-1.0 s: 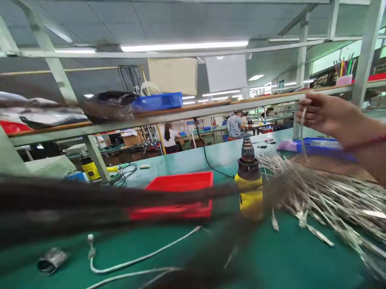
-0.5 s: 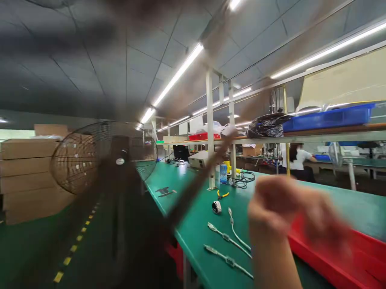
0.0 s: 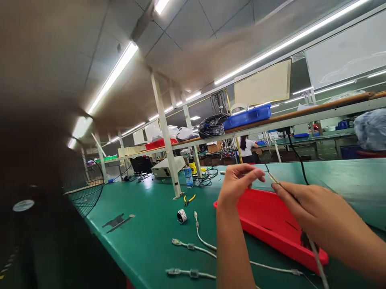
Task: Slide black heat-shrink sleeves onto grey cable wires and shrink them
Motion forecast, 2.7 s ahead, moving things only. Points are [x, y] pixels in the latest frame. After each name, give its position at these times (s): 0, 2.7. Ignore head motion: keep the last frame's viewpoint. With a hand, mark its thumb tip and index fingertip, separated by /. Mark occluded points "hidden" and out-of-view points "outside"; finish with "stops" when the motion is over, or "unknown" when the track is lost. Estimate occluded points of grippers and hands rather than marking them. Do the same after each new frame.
left hand: [265, 168]/[264, 175] [188, 157]/[194, 172]
right hand: [269, 185]/[272, 200] outside

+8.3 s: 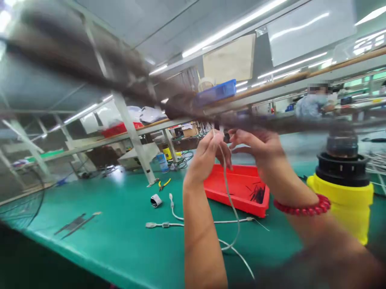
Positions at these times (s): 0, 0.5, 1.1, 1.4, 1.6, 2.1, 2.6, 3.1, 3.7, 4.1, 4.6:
grey cable with stripped wires: [227, 185] [231, 179] [240, 187] [239, 191] [241, 194] [244, 190] [243, 189] [212, 193] [238, 188] [243, 190] [242, 197]
black heat-shrink sleeve: hidden hidden hidden hidden hidden hidden hidden [215, 161] [225, 145] [236, 126] [239, 124]
left hand: [227, 134]/[224, 144] [222, 133]/[229, 138] [228, 134]/[219, 141] [228, 134]/[223, 139] [225, 137]/[219, 141] [225, 138]/[222, 141] [227, 132]/[221, 136] [196, 125]/[194, 132] [227, 134]/[212, 140] [235, 133]/[221, 140] [236, 130]/[220, 139]
right hand: [236, 131]/[231, 134] [236, 131]/[231, 132] [239, 135]/[234, 134] [242, 132]/[234, 138] [238, 159]/[241, 166] [257, 202]/[256, 197] [246, 188]/[247, 183] [211, 165]/[206, 167] [240, 124]/[240, 123] [243, 123]/[243, 124] [246, 119]/[246, 122]

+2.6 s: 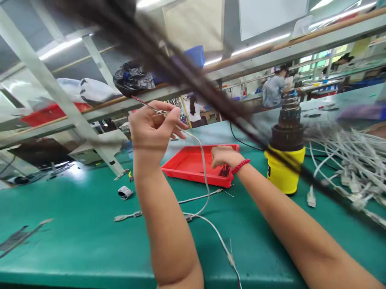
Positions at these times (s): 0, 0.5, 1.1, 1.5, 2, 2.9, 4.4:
grey cable with stripped wires: [204, 169] [164, 180] [187, 169] [193, 171] [191, 179] [190, 181] [191, 176]
black heat-shrink sleeve: hidden [176, 144] [180, 122] [184, 93] [187, 90] [186, 92] [180, 106]
left hand: [183, 107]/[179, 113] [130, 93]/[129, 103] [169, 102]/[155, 114] [181, 101]/[167, 113] [180, 96]/[166, 112] [183, 100]/[170, 113] [201, 123]/[183, 90]
right hand: [215, 167]/[216, 163] [171, 148]/[166, 151] [185, 88]/[188, 88] [191, 88]/[193, 90] [193, 82]/[195, 86] [197, 82]/[194, 90] [180, 108]/[188, 112]

